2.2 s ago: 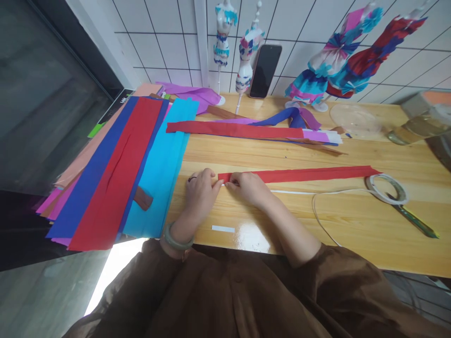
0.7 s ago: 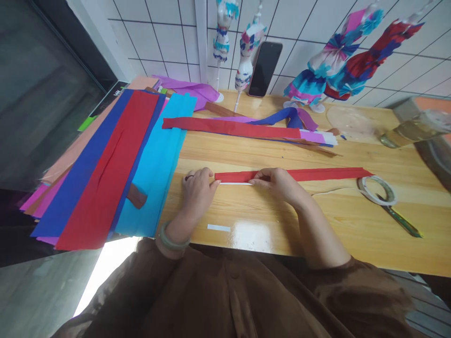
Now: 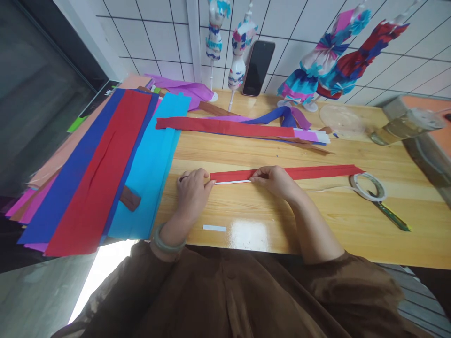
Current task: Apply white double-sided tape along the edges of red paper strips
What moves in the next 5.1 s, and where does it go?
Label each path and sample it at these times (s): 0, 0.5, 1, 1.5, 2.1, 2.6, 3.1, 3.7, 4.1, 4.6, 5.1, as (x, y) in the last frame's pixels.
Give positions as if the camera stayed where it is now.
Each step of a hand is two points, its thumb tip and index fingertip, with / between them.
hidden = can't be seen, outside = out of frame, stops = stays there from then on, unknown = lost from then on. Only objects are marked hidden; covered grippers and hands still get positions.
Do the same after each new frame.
long strip of white double-sided tape: (245, 182) (245, 182) (246, 182) (246, 182) (251, 183) (257, 182) (240, 183) (256, 183) stops
left hand: (213, 182)/(208, 178) (213, 182)/(208, 179) (213, 182)/(208, 180) (213, 182)/(208, 180) (213, 182)/(208, 180) (213, 182)/(208, 181) (211, 182)/(208, 182) (201, 177)/(203, 171) stops
right hand: (253, 180)/(253, 182) (253, 180)/(253, 181) (254, 180)/(254, 182) (254, 180)/(256, 180) (262, 182)/(261, 179) (270, 178)/(267, 176) (251, 182)/(246, 181) (213, 183)/(217, 184) stops

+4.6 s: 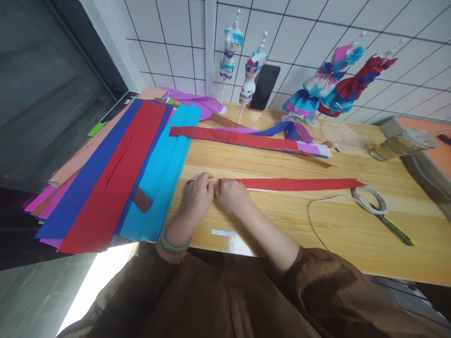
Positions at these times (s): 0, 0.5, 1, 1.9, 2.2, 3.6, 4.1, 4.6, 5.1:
right hand: (218, 186)/(222, 190) (219, 187)/(223, 188) (220, 188)/(223, 189) (226, 192)/(226, 196) (221, 188)/(222, 191) stops

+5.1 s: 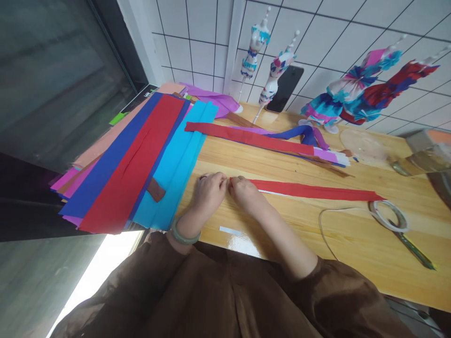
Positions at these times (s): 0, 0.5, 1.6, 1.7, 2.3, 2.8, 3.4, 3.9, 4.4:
long strip of white double-sided tape: (275, 193) (275, 194) (253, 191) (253, 190) (271, 196) (282, 201) (298, 195) (308, 196) (305, 194)
left hand: (225, 181)/(226, 182) (226, 181)/(227, 182) (230, 187)/(227, 180) (230, 186)/(227, 179) (259, 184)/(249, 182) (281, 186)/(271, 186) (290, 185)/(281, 183) (301, 189)/(293, 184) (303, 191)/(294, 183)
right hand: (233, 187)/(231, 189) (234, 186)/(233, 189) (266, 192)/(263, 194) (268, 193)/(265, 194) (285, 201)/(281, 203) (299, 210)/(293, 212) (317, 208)/(315, 206) (319, 200)/(313, 202) (320, 196)/(316, 199)

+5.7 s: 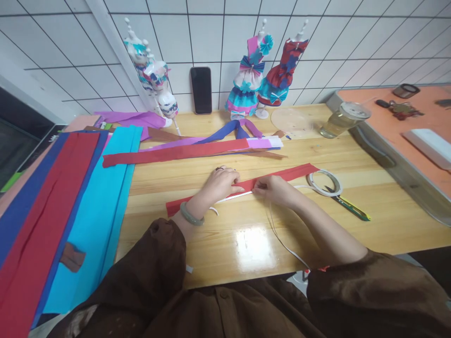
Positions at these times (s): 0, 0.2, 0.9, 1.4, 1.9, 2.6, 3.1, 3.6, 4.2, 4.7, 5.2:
long strip of white double-sided tape: (247, 193) (246, 194) (245, 194) (245, 194) (253, 194) (260, 191) (262, 190) stops
left hand: (243, 191)/(236, 185) (243, 190)/(237, 184) (221, 198)/(221, 181) (218, 192)/(221, 180) (247, 204)/(252, 199) (248, 201)/(253, 195) stops
right hand: (257, 191)/(258, 195) (256, 191)/(258, 193) (257, 192)/(258, 193) (257, 193)/(258, 194) (259, 192)/(257, 193) (266, 184)/(263, 187) (274, 189)/(273, 190) (272, 186)/(275, 188) stops

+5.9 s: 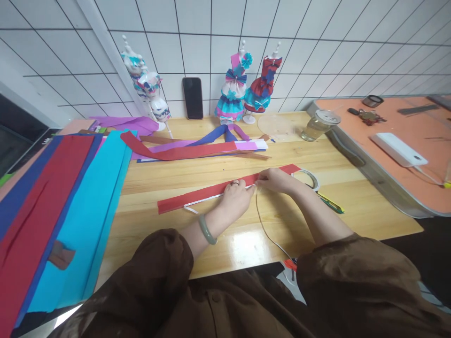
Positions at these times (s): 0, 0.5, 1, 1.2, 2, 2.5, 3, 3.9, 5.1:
long strip of white double-sided tape: (250, 186) (252, 185) (258, 183) stops

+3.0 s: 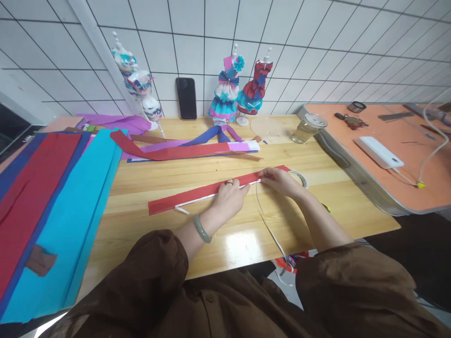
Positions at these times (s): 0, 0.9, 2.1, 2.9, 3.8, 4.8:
long strip of white double-sided tape: (251, 183) (251, 183) (251, 183) (257, 183) (241, 186) (241, 186)
left hand: (239, 194)/(248, 185) (239, 194)/(249, 185) (239, 194)/(248, 185) (244, 190)/(257, 181) (210, 236)/(219, 231) (159, 202)/(160, 193)
right hand: (264, 181)/(259, 177) (262, 181)/(258, 177) (262, 180)/(258, 174) (263, 179)/(260, 173) (284, 212)/(280, 207) (179, 222)/(176, 214)

